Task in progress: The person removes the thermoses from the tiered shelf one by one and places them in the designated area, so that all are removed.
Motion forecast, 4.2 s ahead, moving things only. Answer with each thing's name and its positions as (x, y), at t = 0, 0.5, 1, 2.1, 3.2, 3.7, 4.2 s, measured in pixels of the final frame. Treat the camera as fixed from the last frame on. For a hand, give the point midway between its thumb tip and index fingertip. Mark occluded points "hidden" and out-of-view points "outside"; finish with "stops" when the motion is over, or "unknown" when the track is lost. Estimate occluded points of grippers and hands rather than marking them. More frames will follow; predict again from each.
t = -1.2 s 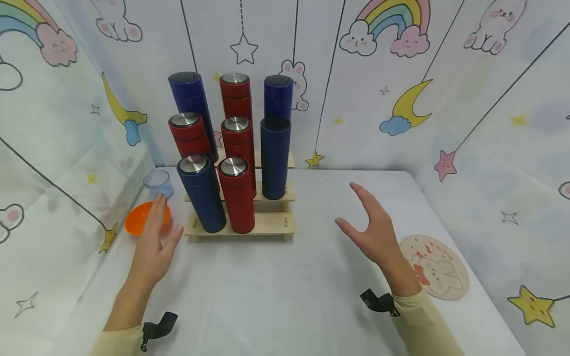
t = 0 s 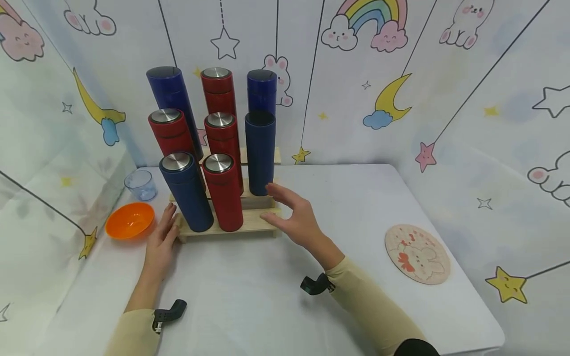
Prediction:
red thermos with silver lid: (224, 193) (224, 193) (224, 193) (224, 191) (227, 192) (236, 190) (245, 188)
right hand: (267, 201) (242, 206) (233, 207) (230, 204) (233, 205) (242, 203) (251, 202)

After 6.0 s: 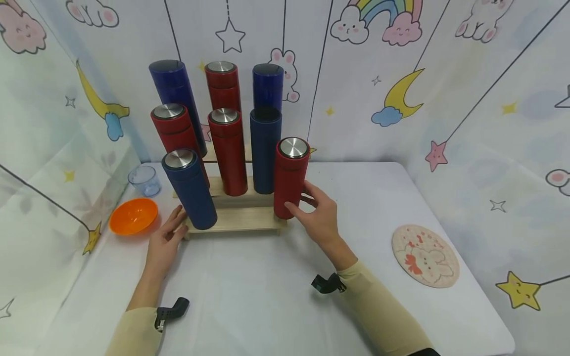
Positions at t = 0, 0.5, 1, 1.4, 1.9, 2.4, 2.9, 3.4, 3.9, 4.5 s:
red thermos with silver lid: (289, 178) (297, 176) (311, 163) (311, 156) (317, 154) (316, 158) (316, 163) (311, 168) stops
right hand: (293, 191) (301, 188) (311, 174) (313, 167) (319, 166) (319, 168) (318, 173) (314, 178) stops

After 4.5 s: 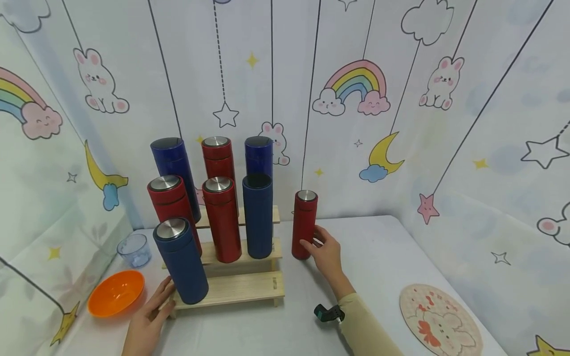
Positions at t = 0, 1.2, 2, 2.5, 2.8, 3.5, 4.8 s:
right hand: (307, 233) (309, 234) (312, 229) (317, 222) (320, 217) (322, 213) (307, 217)

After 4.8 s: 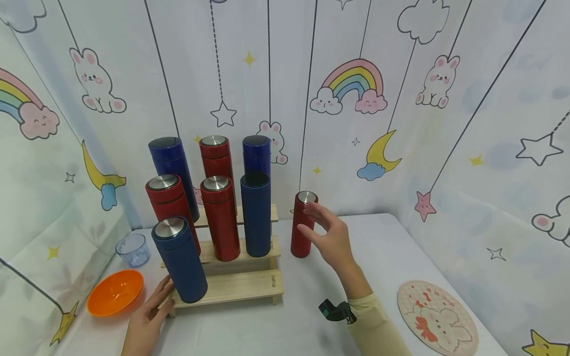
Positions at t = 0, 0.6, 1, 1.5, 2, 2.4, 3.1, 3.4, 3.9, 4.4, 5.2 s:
right hand: (306, 216) (295, 220) (292, 222) (285, 225) (277, 229) (272, 231) (266, 226) (263, 223) (260, 222) (261, 222) (265, 221)

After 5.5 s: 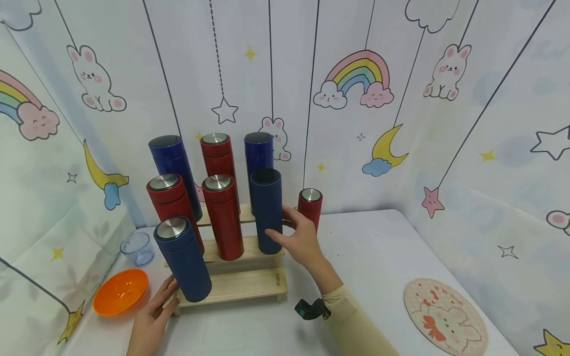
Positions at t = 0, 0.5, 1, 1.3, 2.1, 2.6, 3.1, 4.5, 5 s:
matte blue thermos with black lid: (268, 212) (274, 211) (276, 212) (279, 213) (292, 208) (309, 204) (326, 203) (346, 202) (344, 205)
right hand: (271, 219) (277, 219) (279, 221) (282, 221) (296, 216) (312, 213) (329, 211) (349, 207) (347, 210)

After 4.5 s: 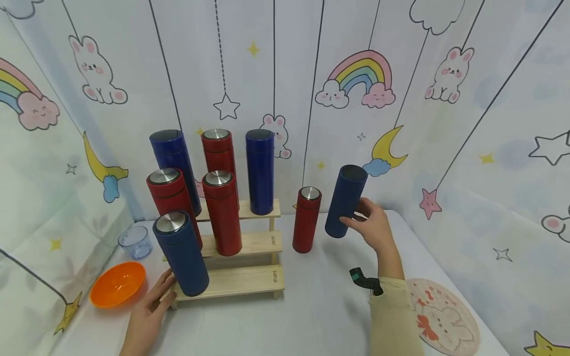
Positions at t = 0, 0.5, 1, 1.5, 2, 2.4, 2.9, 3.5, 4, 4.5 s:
matte blue thermos with black lid: (345, 202) (343, 204) (339, 210) (334, 215) stops
right hand: (347, 207) (345, 210) (343, 215) (338, 219) (337, 223) (339, 222) (340, 220) (349, 209) (354, 201) (358, 192)

